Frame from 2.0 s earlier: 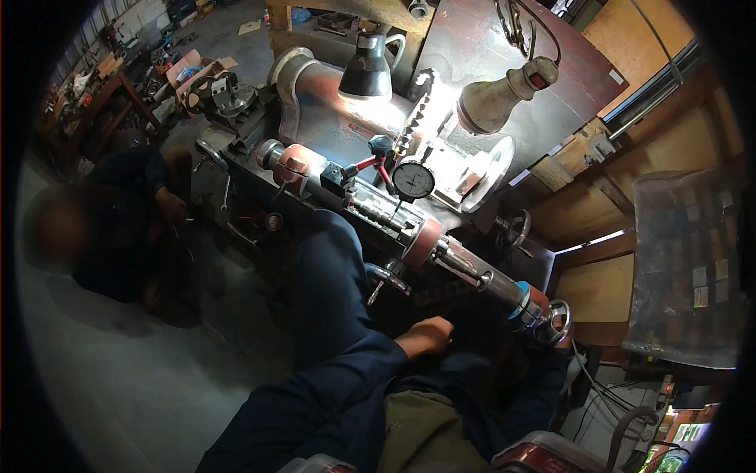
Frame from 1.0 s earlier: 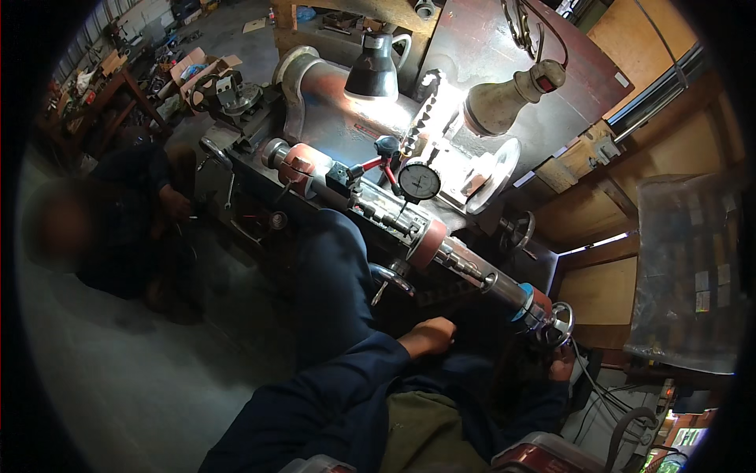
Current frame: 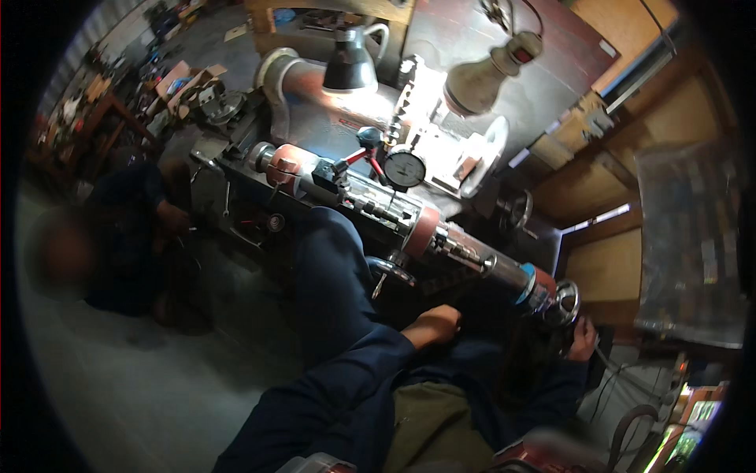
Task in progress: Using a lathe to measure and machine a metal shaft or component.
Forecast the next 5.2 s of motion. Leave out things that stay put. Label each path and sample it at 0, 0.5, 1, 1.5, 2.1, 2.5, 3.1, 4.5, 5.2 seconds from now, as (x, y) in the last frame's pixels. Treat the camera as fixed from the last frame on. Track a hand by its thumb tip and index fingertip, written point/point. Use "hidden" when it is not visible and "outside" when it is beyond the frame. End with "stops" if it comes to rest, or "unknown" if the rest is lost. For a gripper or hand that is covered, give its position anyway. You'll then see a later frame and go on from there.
small hex key: hidden hidden hidden hidden hidden hidden hidden (472, 316) (455, 220)
left hand: (456, 328)/(455, 325) (460, 329)/(454, 325) (467, 331)/(459, 326) (466, 331)/(459, 325) (466, 332)/(460, 325) (466, 331)/(461, 324) (467, 331)/(461, 324) (471, 317)/(472, 321) (469, 320)/(464, 316)
right hand: (582, 318)/(576, 311) (578, 323)/(576, 316) (583, 316)/(581, 310) (586, 296)/(581, 293) (574, 289)/(567, 286) (559, 293)/(556, 290) (553, 311)/(550, 307) (472, 345)/(475, 324) (465, 231)/(466, 223)

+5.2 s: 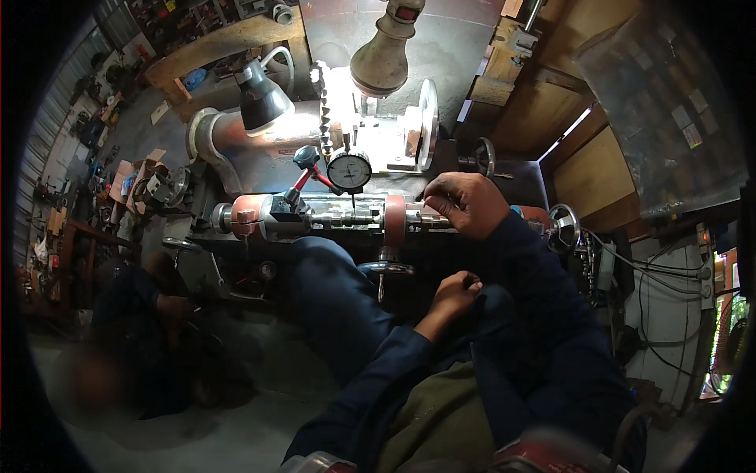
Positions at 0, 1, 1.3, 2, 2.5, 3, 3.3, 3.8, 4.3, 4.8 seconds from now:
left hand: (481, 283)/(475, 280) (479, 283)/(474, 280) (479, 284)/(475, 282) (476, 284)/(469, 283) (465, 284)/(458, 284) (473, 293)/(462, 291) (475, 293)/(463, 291) unknown
right hand: (434, 203)/(433, 195) (422, 209)/(428, 202) (425, 205)/(431, 203) (429, 199)/(430, 196) (588, 220)/(592, 209) (584, 236)/(581, 236) (587, 221)/(585, 221) (576, 205)/(570, 207) (561, 232)/(560, 227) (569, 248)/(568, 242)

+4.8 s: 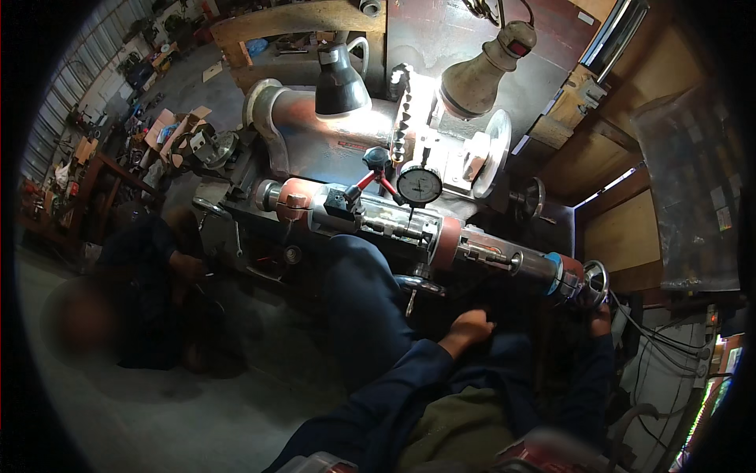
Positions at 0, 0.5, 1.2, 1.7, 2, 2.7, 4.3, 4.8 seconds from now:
left hand: (494, 323)/(483, 320) (494, 324)/(483, 320) (493, 326)/(483, 318) (493, 326)/(484, 316) (494, 325)/(485, 318) (493, 325)/(485, 315) (501, 331)/(497, 321) (519, 329)/(528, 323)
right hand: (589, 302)/(589, 296) (604, 302)/(604, 295) (613, 271)/(608, 271) (609, 265)/(603, 267) (599, 263)/(592, 265) (586, 289)/(584, 286) (627, 275)/(623, 272) (551, 326)/(553, 290)

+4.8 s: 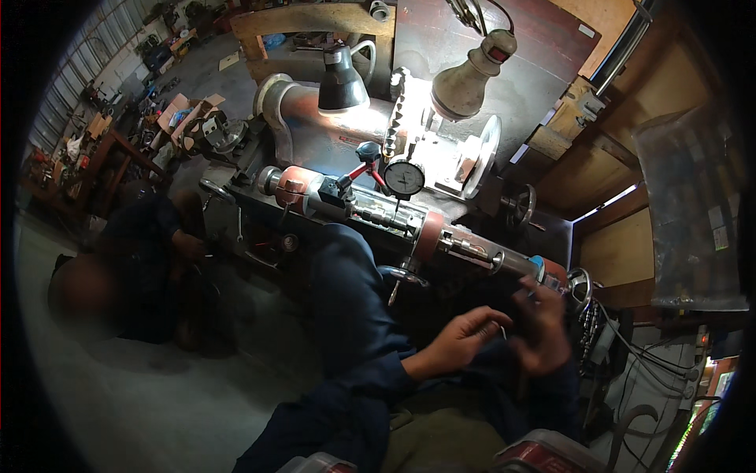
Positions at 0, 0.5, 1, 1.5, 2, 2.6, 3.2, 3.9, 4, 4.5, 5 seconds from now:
small hex key: (503, 331) (395, 234) (393, 222) hidden hidden (400, 227) (398, 230) (424, 287) (427, 293) (437, 317) (437, 316)
left hand: (496, 326)/(506, 321) (398, 240)/(396, 239) (397, 230)/(393, 233) (406, 229)/(398, 234) (405, 230)/(402, 237) (407, 229)/(405, 239) (407, 232)/(400, 240) (483, 332)/(483, 330) (478, 328)/(480, 327) (466, 336)/(471, 332) (469, 335)/(473, 331)
right hand: (528, 326)/(532, 290) (586, 278)/(587, 264) (587, 287)/(594, 268) (585, 290)/(592, 271) (585, 290)/(593, 271) (584, 289)/(592, 271) (588, 294)/(594, 275) (592, 288)/(594, 281) (591, 286)/(593, 279) (578, 286)/(578, 282) (572, 315)/(574, 309)

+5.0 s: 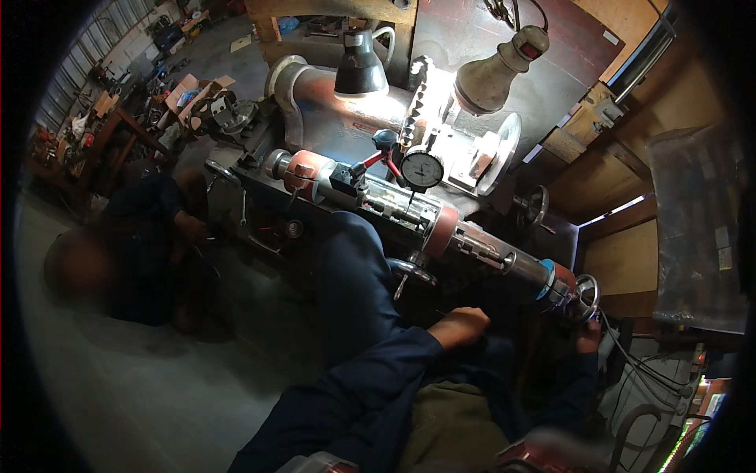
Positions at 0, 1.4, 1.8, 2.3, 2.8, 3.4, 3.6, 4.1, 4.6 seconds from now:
metal shaft in cylindrical fixture with red collar: (441, 231) (443, 231) (446, 228) (440, 230) (428, 228) (435, 229) (440, 229) (444, 230) (422, 227)
small hex key: (441, 312) hidden (419, 275) (414, 221) (416, 220) (419, 223) (409, 230) (413, 268) (413, 219)
left hand: (472, 334)/(476, 330) (501, 329)/(496, 323) (437, 252)/(433, 249) (411, 226)/(410, 223) (415, 226)/(413, 222) (414, 229)/(411, 228) (410, 234)/(409, 240) (384, 235)/(395, 243) (410, 223)/(407, 219)
right hand: (574, 320)/(577, 314) (591, 296)/(584, 294) (600, 309)/(596, 315) (564, 310)/(574, 299) (557, 305)/(573, 293) (589, 268)/(596, 256) (592, 279)/(598, 264) (584, 314)/(597, 298) (551, 312)/(566, 317)

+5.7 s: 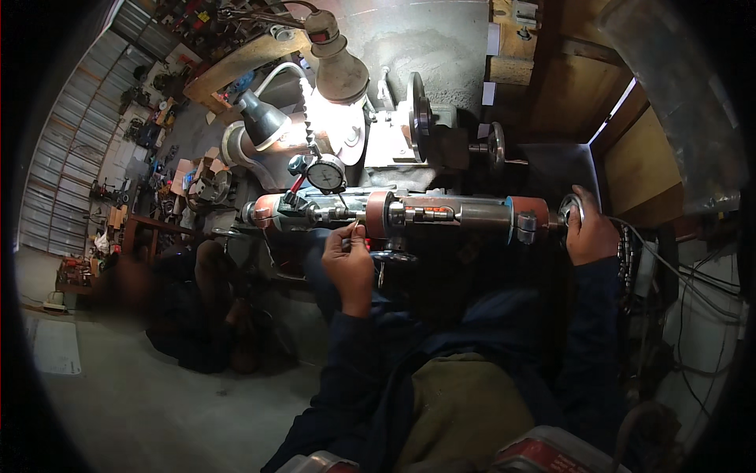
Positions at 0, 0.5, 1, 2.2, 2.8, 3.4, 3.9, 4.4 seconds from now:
small hex key: (354, 227) (377, 238) (392, 222) (390, 239) (374, 259) (386, 212) (398, 213) (398, 220)
left hand: (361, 224)/(363, 228) (356, 229)/(359, 238) (390, 230)/(388, 227) (399, 233)/(400, 234) (396, 241)/(397, 236) (382, 216)/(382, 213) (396, 218)/(393, 216) (402, 225)/(401, 227)
right hand: (576, 206)/(579, 187) (576, 222)/(584, 197) (573, 230)/(587, 212) (552, 246)/(577, 239) (597, 231)/(600, 204) (575, 233)/(591, 217) (572, 240)/(592, 232) (578, 234)/(589, 213)

